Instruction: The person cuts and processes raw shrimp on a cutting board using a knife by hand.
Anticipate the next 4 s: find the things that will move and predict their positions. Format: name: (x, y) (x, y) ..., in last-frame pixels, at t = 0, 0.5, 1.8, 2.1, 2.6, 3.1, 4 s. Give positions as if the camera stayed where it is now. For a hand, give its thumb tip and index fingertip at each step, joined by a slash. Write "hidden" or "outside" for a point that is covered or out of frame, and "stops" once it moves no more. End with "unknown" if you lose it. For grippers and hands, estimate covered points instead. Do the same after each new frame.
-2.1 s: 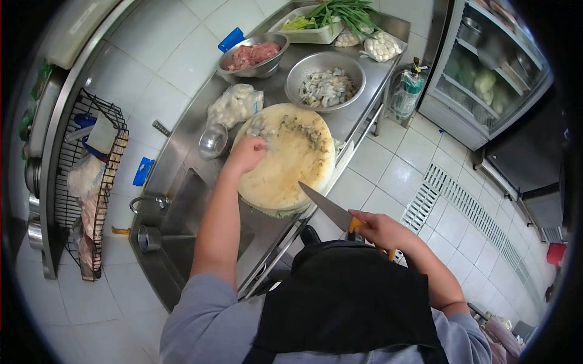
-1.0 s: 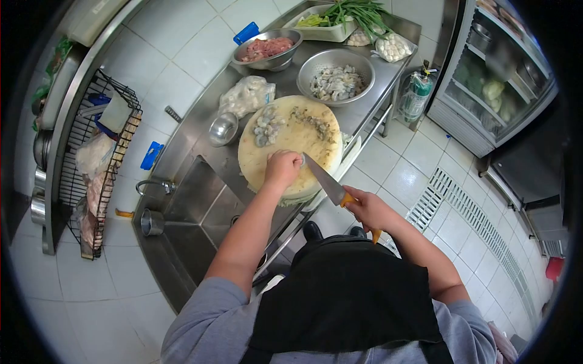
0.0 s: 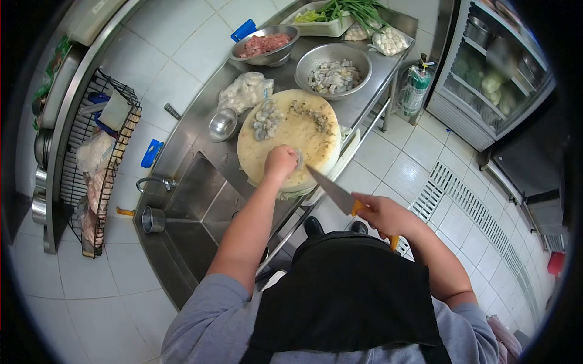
knife with orange handle: (345, 201) (338, 189) (346, 175) (335, 174) (345, 171) stops
raw peeled shrimp: (299, 159) (297, 160) (284, 156) (280, 153) (268, 82) hidden hidden
left hand: (294, 155)/(294, 158) (295, 159)/(294, 161) (280, 157)/(276, 157) (277, 152)/(275, 152) (270, 94)/(269, 97) (261, 119)/(257, 117) (295, 151)/(291, 149)
right hand: (361, 216)/(354, 199) (356, 197)/(349, 178) (361, 189)/(357, 174) (354, 184)/(348, 162) (359, 188)/(357, 169) stops

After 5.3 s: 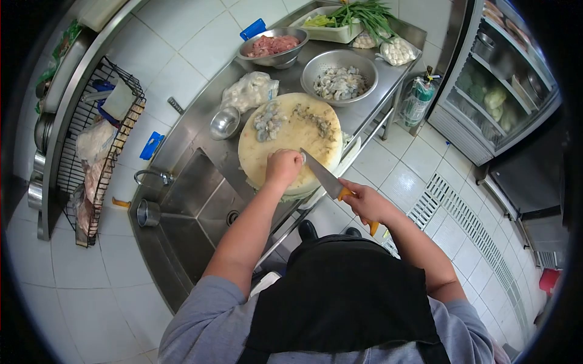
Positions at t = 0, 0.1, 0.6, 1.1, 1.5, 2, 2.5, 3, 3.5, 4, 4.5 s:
knife with orange handle: (334, 187) (335, 191) (340, 204) (352, 206) (350, 205) (343, 200) (332, 194) (332, 191) (333, 196) (336, 195) (330, 188)
raw peeled shrimp: (302, 157) (303, 159) (302, 164) (300, 164) (302, 161) (302, 160) (293, 157) (299, 154) (270, 83) hidden hidden
raw peeled shrimp: hidden hidden hidden hidden hidden hidden hidden hidden hidden (294, 125) (306, 146)
left hand: (299, 159)/(298, 159) (299, 159)/(298, 160) (297, 159)/(298, 162) (297, 156)/(296, 159) (280, 152)/(284, 155) (296, 153)/(294, 155) (198, 134)/(207, 135) (298, 158)/(302, 154) (275, 90)/(272, 89) (290, 128)/(291, 123) (302, 148)/(301, 146)
right hand: (345, 199)/(339, 181) (348, 203)/(342, 184) (354, 217)/(346, 198) (365, 217)/(358, 197) (364, 219)/(357, 199) (357, 213)/(354, 194) (344, 211)/(345, 192) (342, 212)/(345, 191) (343, 215)/(345, 192) (345, 214)/(347, 191) (338, 205)/(340, 187)

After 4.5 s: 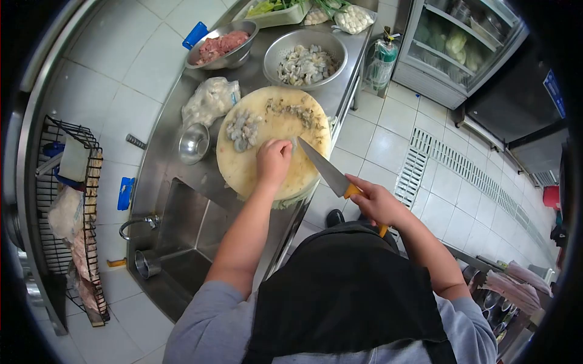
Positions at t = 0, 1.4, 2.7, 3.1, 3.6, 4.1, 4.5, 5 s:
knife with orange handle: (338, 182) (333, 194) (338, 189) stops
left hand: (290, 146)/(289, 144) (288, 145)/(286, 142) (284, 143)/(280, 143) (276, 140)/(276, 140) (272, 132)/(271, 132) (280, 139)/(280, 137) (273, 126)/(272, 125) (269, 120)/(271, 113)

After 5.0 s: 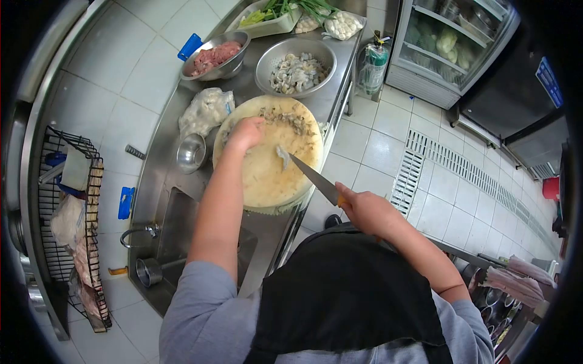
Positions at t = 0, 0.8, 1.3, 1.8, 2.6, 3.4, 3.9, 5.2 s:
raw peeled shrimp: hidden hidden hidden hidden (230, 146) (271, 155) (281, 159) (281, 161)
left hand: (262, 129)/(265, 122) (278, 166)/(272, 161) (270, 167)/(268, 162) (245, 101)/(244, 96) (228, 151)/(227, 149) (269, 157)/(273, 152) (279, 161)/(278, 159) (278, 162)/(276, 163)
right hand: (345, 204)/(339, 183) (339, 201)/(332, 181) (340, 191)/(333, 174) (341, 197)/(332, 177) (340, 203)/(334, 182) (345, 198)/(341, 177) (341, 204)/(335, 181) (337, 211)/(330, 190)

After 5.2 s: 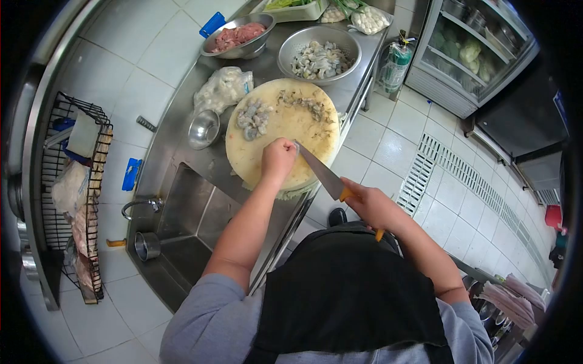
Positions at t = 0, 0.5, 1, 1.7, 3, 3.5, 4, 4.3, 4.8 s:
knife with orange handle: (334, 186) (344, 203) (343, 175) (337, 189) (363, 175) (366, 185) (345, 190) (338, 190) (338, 146)
raw peeled shrimp: (296, 146) (296, 150) (295, 145) (285, 153) (264, 68) hidden hidden hidden hidden
raw peeled shrimp: hidden hidden hidden hidden hidden hidden (254, 109) (252, 103) (239, 136)
left hand: (293, 146)/(291, 147) (293, 147)/(290, 148) (293, 148)/(291, 150) (283, 153)/(280, 154) (266, 72)/(260, 69) (246, 96)/(243, 96) (254, 112)/(248, 109) (253, 107)/(248, 105) (239, 133)/(236, 129)
right hand: (349, 201)/(344, 179) (364, 215)/(353, 196) (358, 186)/(351, 167) (355, 202)/(346, 181) (385, 205)/(369, 180) (393, 220)/(377, 193) (371, 216)/(355, 191) (357, 202)/(345, 185) (353, 161)/(345, 144)

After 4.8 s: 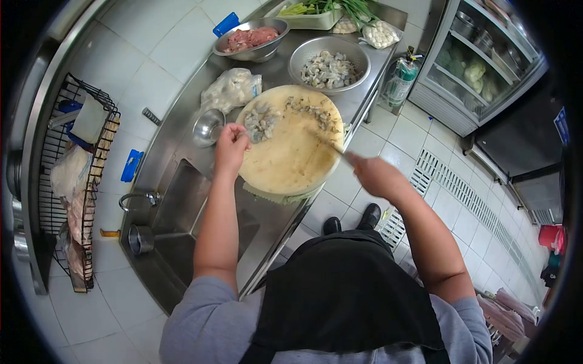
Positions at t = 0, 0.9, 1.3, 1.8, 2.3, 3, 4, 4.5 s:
knife with orange handle: (343, 155) (344, 159) (344, 154) (336, 156) (378, 196) (347, 202) (345, 217) (358, 187)
raw peeled shrimp: (246, 137) (266, 143) (264, 148) (265, 150) (298, 158) (304, 161) (302, 164) (302, 166)
left hand: (247, 134)/(244, 130) (270, 142)/(268, 140) (268, 146)/(266, 146) (269, 148)/(267, 147) (300, 160)/(298, 155) (301, 162)/(300, 162) (296, 161)/(295, 162) (302, 161)/(295, 164)
right hand: (356, 171)/(349, 154) (361, 178)/(354, 158) (362, 176)/(356, 155) (349, 166)/(346, 149) (394, 210)/(388, 200) (361, 212)/(352, 195) (359, 226)/(350, 209) (373, 210)/(364, 187)

